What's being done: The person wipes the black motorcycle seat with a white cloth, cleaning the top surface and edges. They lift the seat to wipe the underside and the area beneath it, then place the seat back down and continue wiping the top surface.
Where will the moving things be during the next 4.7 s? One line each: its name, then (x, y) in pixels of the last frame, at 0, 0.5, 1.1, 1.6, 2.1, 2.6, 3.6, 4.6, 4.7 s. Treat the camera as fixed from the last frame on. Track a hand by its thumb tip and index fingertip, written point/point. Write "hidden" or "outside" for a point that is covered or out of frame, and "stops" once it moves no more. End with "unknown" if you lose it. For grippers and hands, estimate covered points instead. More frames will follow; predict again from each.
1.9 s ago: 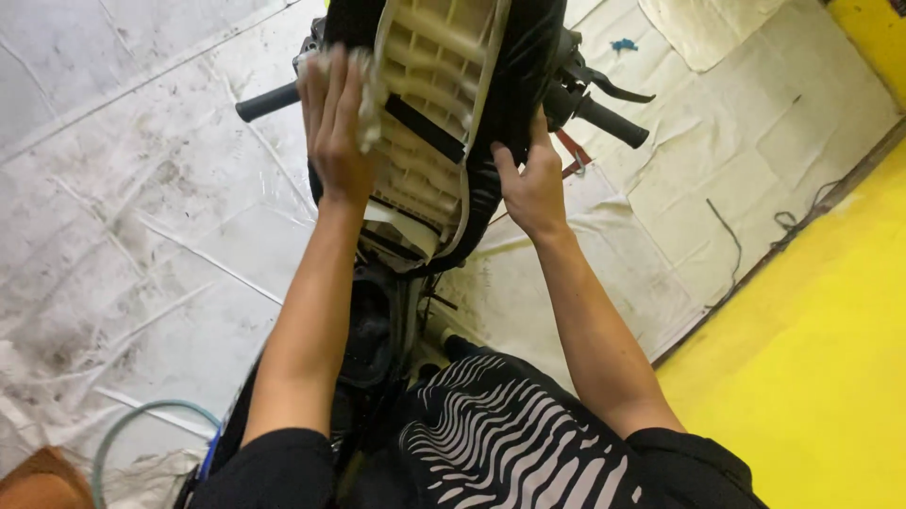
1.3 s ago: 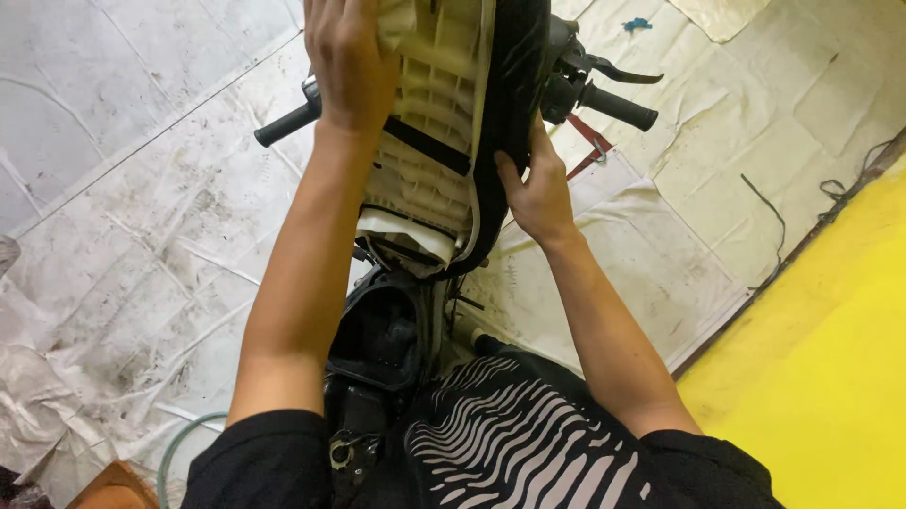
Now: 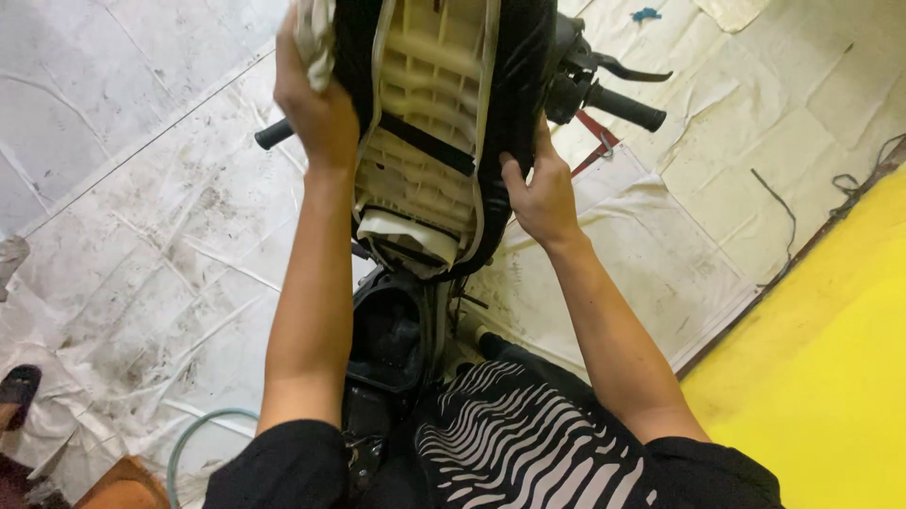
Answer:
white cloth: (316, 35) (323, 203) (301, 100) (313, 185) (256, 75) (340, 143) (272, 14) (309, 225) (306, 207)
black motorcycle seat: (432, 113) (432, 117) (437, 128) (419, 127) (414, 135) (417, 148) (421, 137) (424, 144) (421, 148)
left hand: (311, 54)/(314, 8) (328, 205)/(331, 186) (308, 108)/(287, 83) (330, 191)/(312, 170) (263, 98)/(249, 79) (368, 149)/(359, 140) (306, 3)/outside (331, 227)/(329, 221) (329, 207)/(328, 193)
right hand: (499, 161)/(531, 97) (500, 168)/(532, 107) (503, 178)/(533, 117) (501, 186)/(526, 126) (500, 187)/(521, 127) (497, 198)/(520, 143) (499, 195)/(526, 133) (499, 206)/(529, 147) (499, 207)/(527, 149)

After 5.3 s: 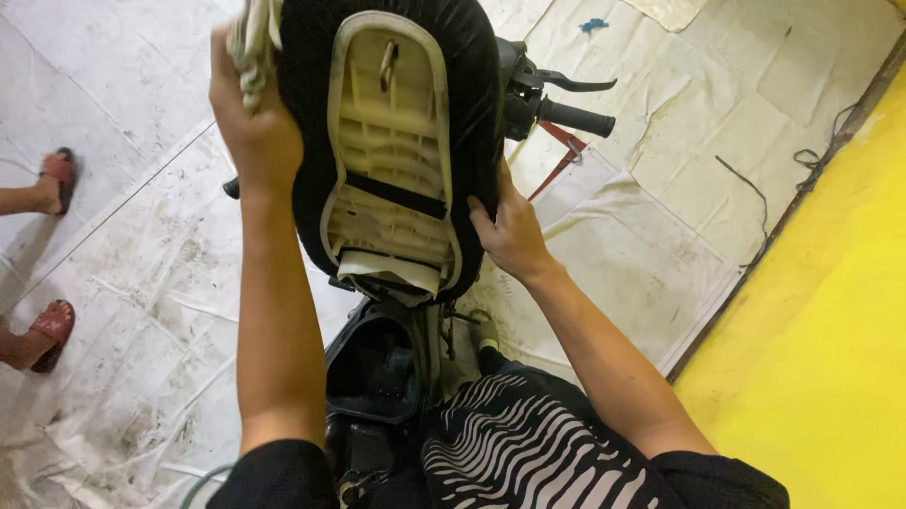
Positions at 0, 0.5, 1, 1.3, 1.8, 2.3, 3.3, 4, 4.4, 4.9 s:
white cloth: (255, 45) (276, 182) (333, 269) (345, 268) (304, 181) (317, 223) (487, 301) (441, 330) (375, 349) (277, 315)
black motorcycle seat: (389, 146) (396, 138) (402, 130) (407, 122) (405, 121) (383, 126) (359, 208) (388, 269) (360, 253) (360, 253)
left hand: (264, 55)/(274, 28) (301, 198)/(302, 168) (330, 270)/(313, 257) (341, 270)/(331, 267) (305, 183)/(289, 182) (329, 239)/(321, 219) (459, 298)/(443, 280) (417, 333)/(426, 333) (364, 351)/(350, 332) (275, 332)/(250, 322)
right hand: (475, 205)/(494, 144) (471, 197)/(499, 135) (472, 188)/(503, 126) (475, 181)/(506, 119) (471, 183)/(501, 115) (459, 184)/(484, 116) (461, 262)/(439, 182) (456, 298)/(395, 292) (367, 323)/(353, 303) (285, 354)/(258, 284)

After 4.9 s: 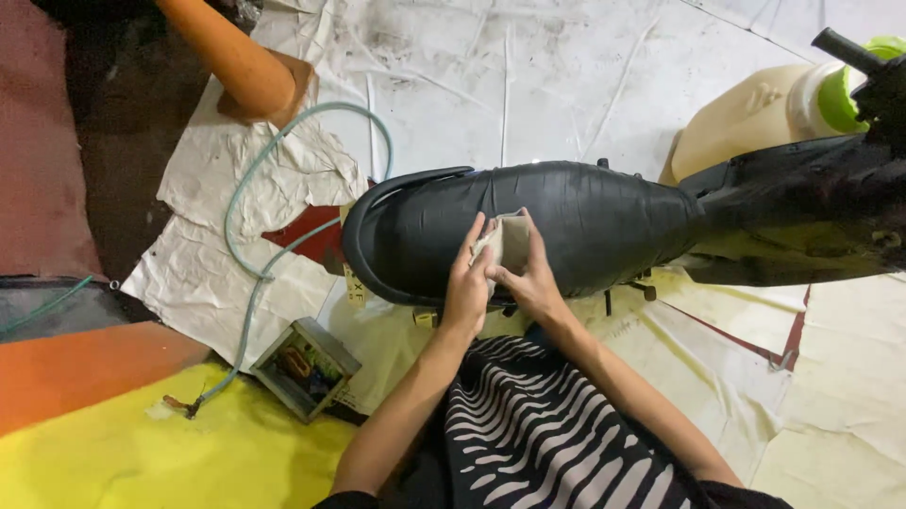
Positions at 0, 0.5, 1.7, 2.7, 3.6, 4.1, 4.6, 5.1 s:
white cloth: (503, 245) (527, 243) (527, 261) (690, 203) (574, 209) (706, 210) (442, 253) (714, 210)
left hand: (488, 252)/(478, 217) (502, 235)/(482, 207) (489, 270)/(479, 261) (422, 275)/(403, 251) (411, 269)/(391, 245) (414, 271)/(390, 251) (408, 273)/(388, 248) (475, 254)/(434, 232)
right hand: (476, 274)/(519, 210) (543, 234)/(552, 209) (556, 271)/(566, 229) (685, 197)/(687, 199) (576, 207)/(577, 202) (698, 207)/(708, 196) (442, 274)/(428, 269) (721, 219)/(718, 221)

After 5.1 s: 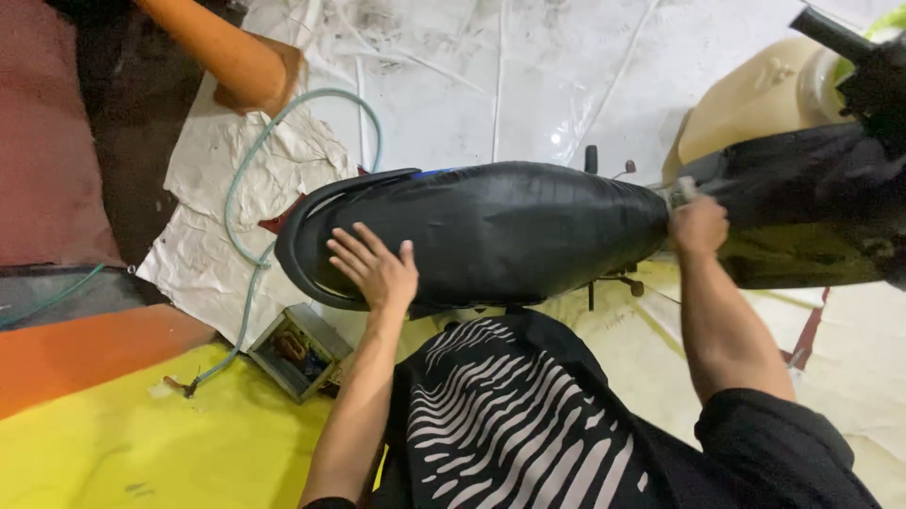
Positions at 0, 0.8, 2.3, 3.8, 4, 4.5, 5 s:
white cloth: (682, 194) (387, 200) (465, 296) (606, 291) (676, 246) (511, 224) (567, 161)
left hand: (409, 246)/(362, 225) (355, 266)/(327, 246) (341, 237)/(328, 223) (332, 231)/(326, 218) (359, 225)/(334, 210) (458, 226)/(439, 195) (457, 228)/(433, 199)
right hand: (688, 204)/(686, 205) (390, 224)/(370, 205) (471, 320)/(452, 305) (592, 301)/(597, 299) (675, 243)/(681, 232) (520, 230)/(514, 217) (568, 177)/(575, 172)

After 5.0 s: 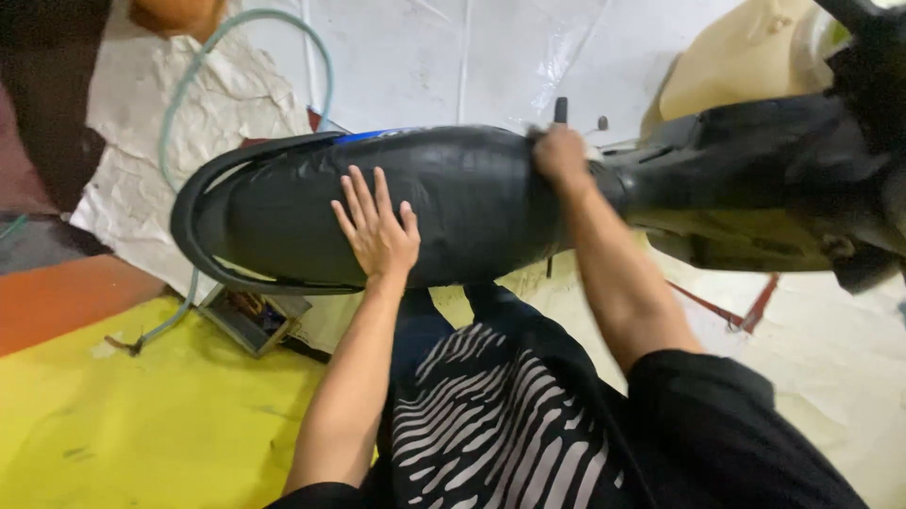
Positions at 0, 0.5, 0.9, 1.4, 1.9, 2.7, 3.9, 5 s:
white cloth: (539, 134) (410, 183) (422, 244) (486, 237) (602, 229) (428, 145) (549, 187) (491, 312)
left hand: (406, 208)/(378, 172) (395, 220)/(393, 203) (368, 228)/(431, 208) (476, 244)/(487, 210) (319, 212)/(327, 194) (292, 207)/(303, 223) (284, 252)/(265, 246) (316, 200)/(295, 189)
right hand: (538, 153)/(546, 148) (437, 187)/(422, 181) (406, 321)/(404, 278) (501, 233)/(493, 191) (621, 222)/(613, 217) (433, 160)/(434, 138) (547, 171)/(546, 170) (501, 320)/(493, 306)

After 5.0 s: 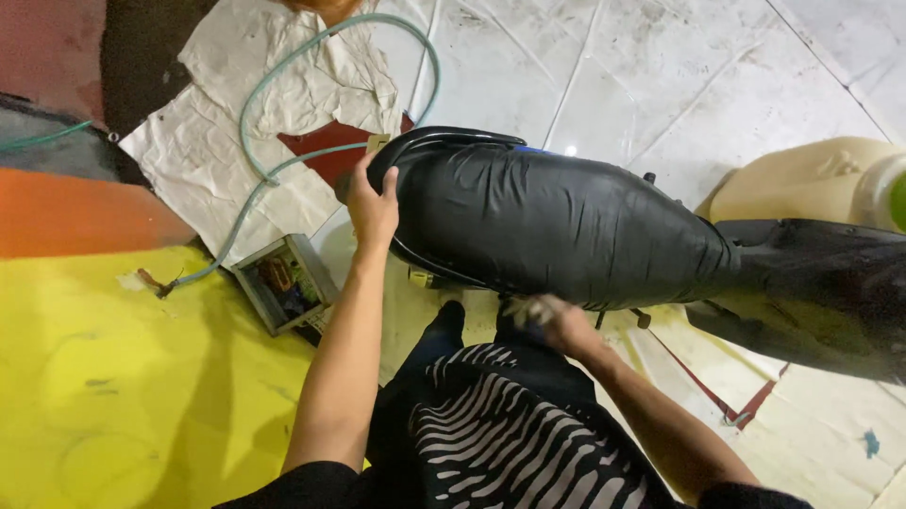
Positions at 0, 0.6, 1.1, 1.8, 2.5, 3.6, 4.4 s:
white cloth: (528, 311) (511, 122) (387, 186) (560, 266) (427, 175) (500, 161) (623, 156)
left hand: (395, 168)/(373, 151) (372, 196)/(390, 201) (328, 221)/(335, 214) (379, 165)/(372, 151) (411, 232)/(418, 219) (419, 176)/(400, 146) (397, 173)/(368, 149)
right hand: (536, 320)/(531, 306) (501, 127)/(514, 124) (365, 204)/(362, 197) (572, 273)/(570, 260) (426, 191)/(422, 179) (497, 176)/(488, 159) (611, 159)/(618, 158)

